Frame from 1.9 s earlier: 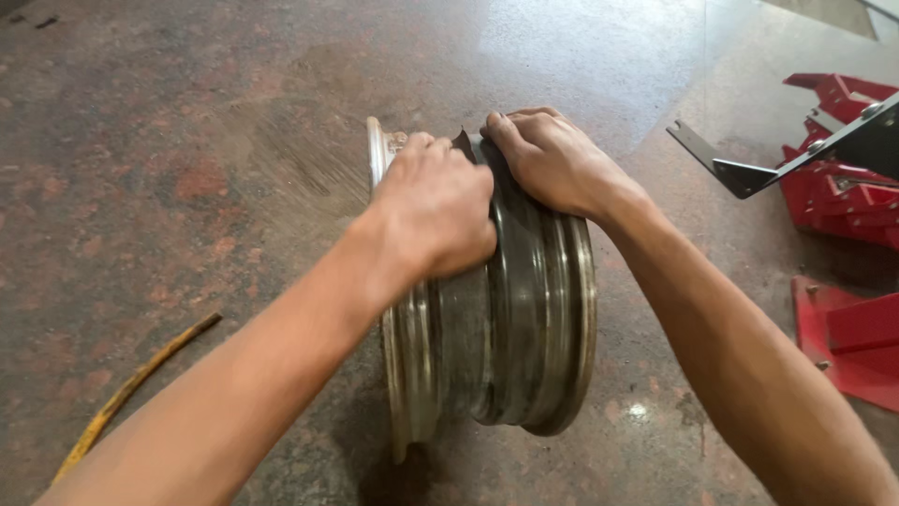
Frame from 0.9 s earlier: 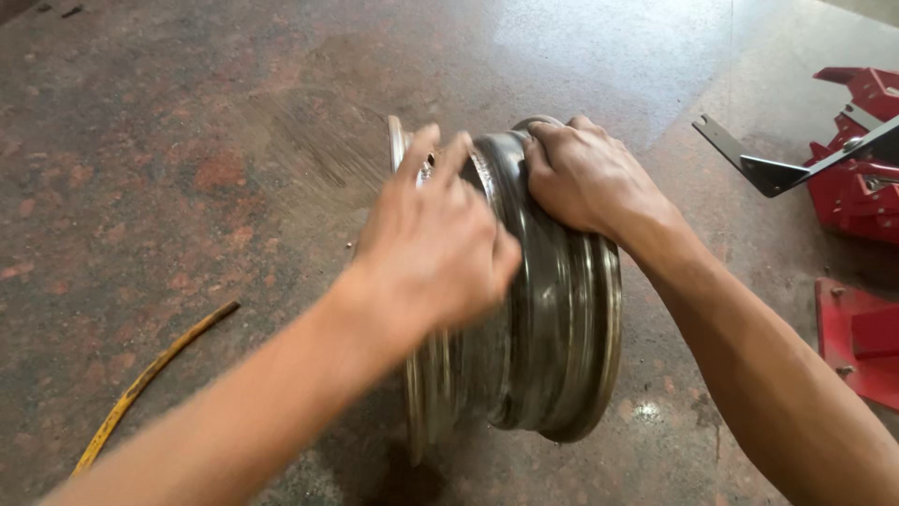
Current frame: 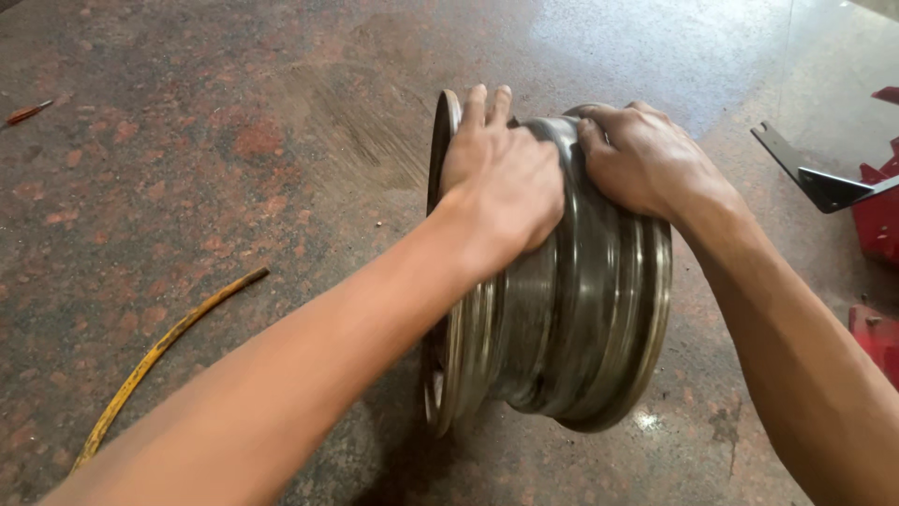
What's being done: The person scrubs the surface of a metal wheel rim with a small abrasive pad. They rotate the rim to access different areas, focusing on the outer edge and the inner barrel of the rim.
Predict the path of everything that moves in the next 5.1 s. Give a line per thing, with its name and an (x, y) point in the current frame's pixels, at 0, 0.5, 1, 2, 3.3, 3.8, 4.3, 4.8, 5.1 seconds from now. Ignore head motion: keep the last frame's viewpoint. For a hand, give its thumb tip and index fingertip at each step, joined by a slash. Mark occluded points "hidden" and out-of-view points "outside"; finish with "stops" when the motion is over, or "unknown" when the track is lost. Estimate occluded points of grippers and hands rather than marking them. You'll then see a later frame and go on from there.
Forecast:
left hand: (520, 199)/(505, 220) (544, 226)/(504, 231) (512, 209)/(493, 214) (541, 224)/(511, 203) (527, 259)/(483, 256) (542, 163)/(506, 196) (538, 235)/(494, 252) (529, 207)/(491, 226) (527, 248)/(483, 264)
right hand: (586, 120)/(578, 115) (591, 118)/(585, 116) (588, 133)/(582, 125) (596, 129)/(592, 119) (598, 106)/(583, 113) (594, 121)/(584, 117) (602, 115)/(588, 114) (593, 124)/(586, 117) (599, 132)/(592, 121)

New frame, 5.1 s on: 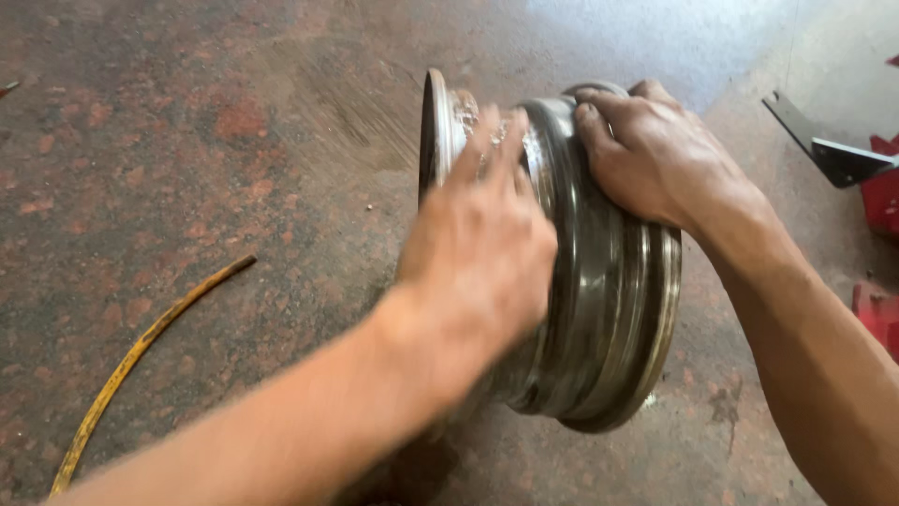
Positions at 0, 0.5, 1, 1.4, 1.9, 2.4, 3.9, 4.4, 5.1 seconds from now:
left hand: (521, 237)/(476, 254) (547, 151)/(515, 167) (533, 226)/(515, 226) (554, 230)/(519, 257) (564, 174)/(541, 181) (554, 191)/(527, 202) (526, 164)/(521, 145) (536, 229)/(512, 225) (543, 223)/(527, 212)

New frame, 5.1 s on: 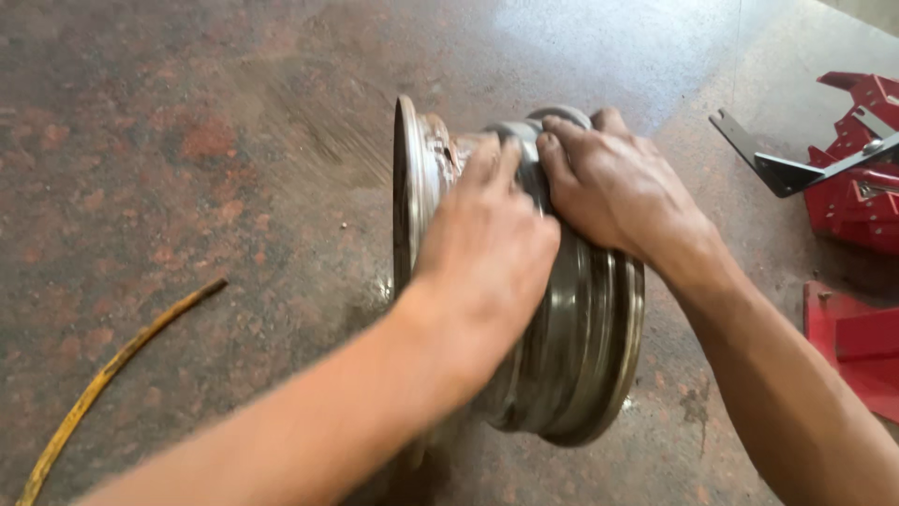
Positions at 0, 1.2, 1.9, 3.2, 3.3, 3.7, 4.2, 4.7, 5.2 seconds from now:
metal wheel rim: (518, 274) (523, 289) (520, 291) (524, 291) (528, 294) (528, 293) (519, 280) (523, 297) (524, 301)
left hand: (513, 248)/(498, 237) (502, 213)/(485, 219) (486, 214)/(460, 226) (505, 247)/(502, 203) (479, 218)/(472, 211) (493, 196)/(478, 198) (507, 185)/(490, 193) (487, 230)/(483, 220) (505, 174)/(498, 177)
right hand: (551, 148)/(552, 135) (542, 158)/(548, 136) (546, 159)/(553, 136) (551, 161)/(555, 142) (551, 170)/(559, 144) (553, 167)/(560, 147) (553, 148)/(555, 133) (554, 159)/(558, 149) (545, 170)/(556, 147)

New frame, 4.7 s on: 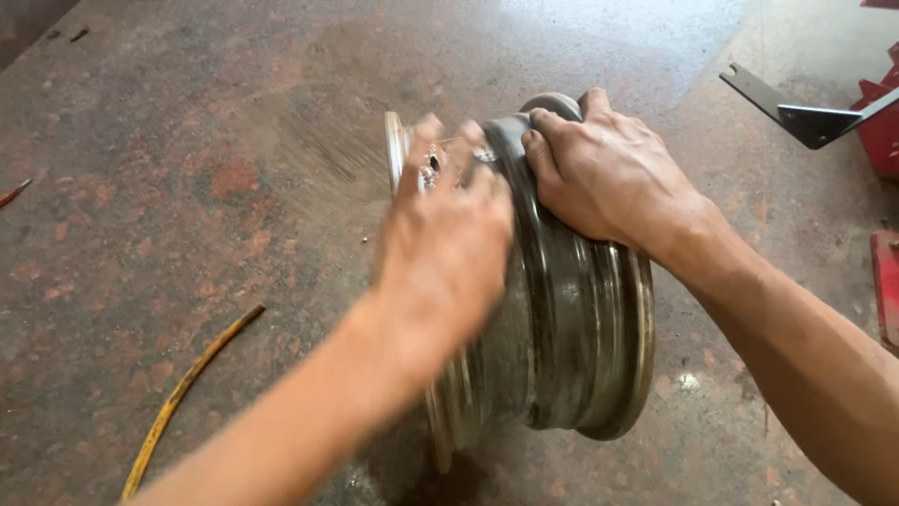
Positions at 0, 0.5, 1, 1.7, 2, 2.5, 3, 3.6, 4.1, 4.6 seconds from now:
left hand: (475, 215)/(473, 205) (488, 156)/(484, 160) (497, 232)/(492, 206) (487, 273)/(505, 159) (483, 185)/(489, 90) (477, 225)/(494, 126) (493, 168)/(482, 148) (489, 183)/(485, 144) (500, 176)/(491, 157) (511, 251)/(504, 187)
right hand: (536, 133)/(544, 121) (527, 146)/(540, 120) (534, 135)/(546, 116) (527, 122)/(541, 109) (538, 114)/(535, 103) (556, 137)/(551, 104) (545, 108)/(553, 81) (551, 140)/(549, 101) (547, 122)/(548, 83) (546, 116)/(548, 83)

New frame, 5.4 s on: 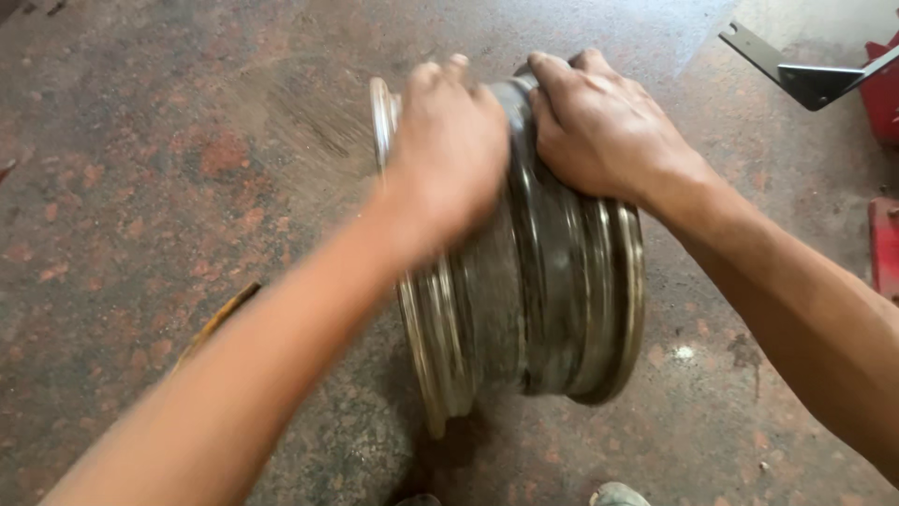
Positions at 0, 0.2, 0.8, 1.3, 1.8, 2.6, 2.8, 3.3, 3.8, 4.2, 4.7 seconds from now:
metal wheel rim: (517, 246) (511, 236) (520, 246) (518, 239) (520, 244) (525, 237) (531, 235) (522, 237) (518, 239) (524, 242) (524, 246)
left hand: (477, 138)/(474, 108) (506, 186)/(496, 125) (506, 137)/(489, 136) (510, 205)/(504, 158) (493, 131)/(482, 124) (512, 143)/(504, 152) (511, 150)/(503, 159) (512, 139)/(498, 154) (482, 187)/(483, 171) (493, 126)/(489, 146) (502, 119)/(496, 141)
right hand: (540, 95)/(546, 59) (541, 82)/(544, 46) (541, 90)/(545, 52) (541, 82)/(544, 49) (543, 91)/(547, 54) (545, 75)/(546, 49) (549, 84)/(550, 57) (545, 81)/(537, 62) (546, 87)/(539, 68) (545, 93)/(536, 73) (542, 95)/(539, 66)

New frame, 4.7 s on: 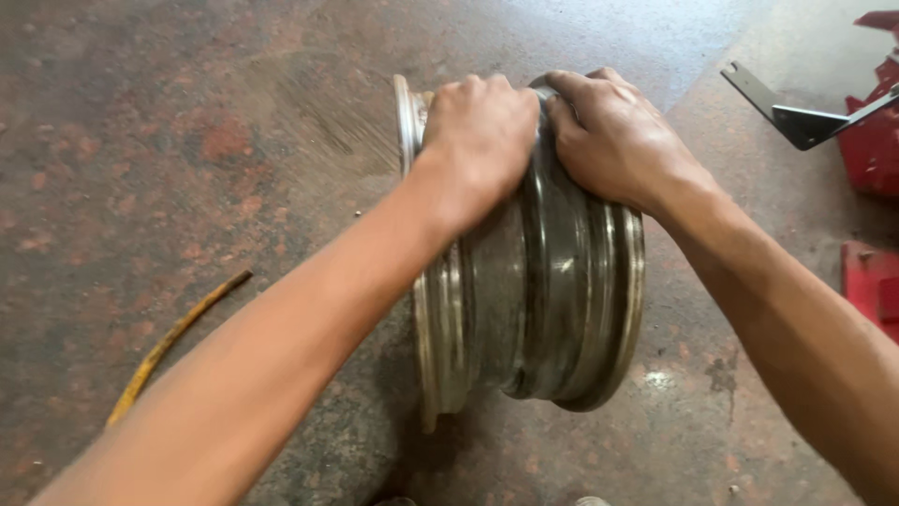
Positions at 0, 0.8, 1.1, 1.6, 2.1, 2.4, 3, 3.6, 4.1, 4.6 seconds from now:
metal wheel rim: (524, 246) (523, 236) (521, 241) (533, 244) (535, 238) (537, 242) (542, 245) (551, 254) (545, 252) (545, 266)
small dark abrasive pad: hidden hidden hidden hidden (513, 175) (507, 147) (490, 141) hidden hidden (479, 169)
left hand: (515, 121)/(506, 141) (486, 153)/(509, 60) (495, 154)/(495, 67) (462, 97)/(449, 30) (447, 94)/(425, 17) (444, 85)/(417, 30) (440, 78)/(433, 60) (452, 86)/(428, 54) (434, 78)/(413, 58) (440, 89)/(423, 73)
right hand: (556, 101)/(554, 74) (556, 87)/(545, 35) (521, 153)/(503, 128) (488, 169)/(493, 99) (565, 216)/(526, 166) (512, 186)/(514, 114) (502, 184)/(481, 125) (504, 187)/(473, 125) (529, 237)/(495, 154) (486, 183)/(464, 117)

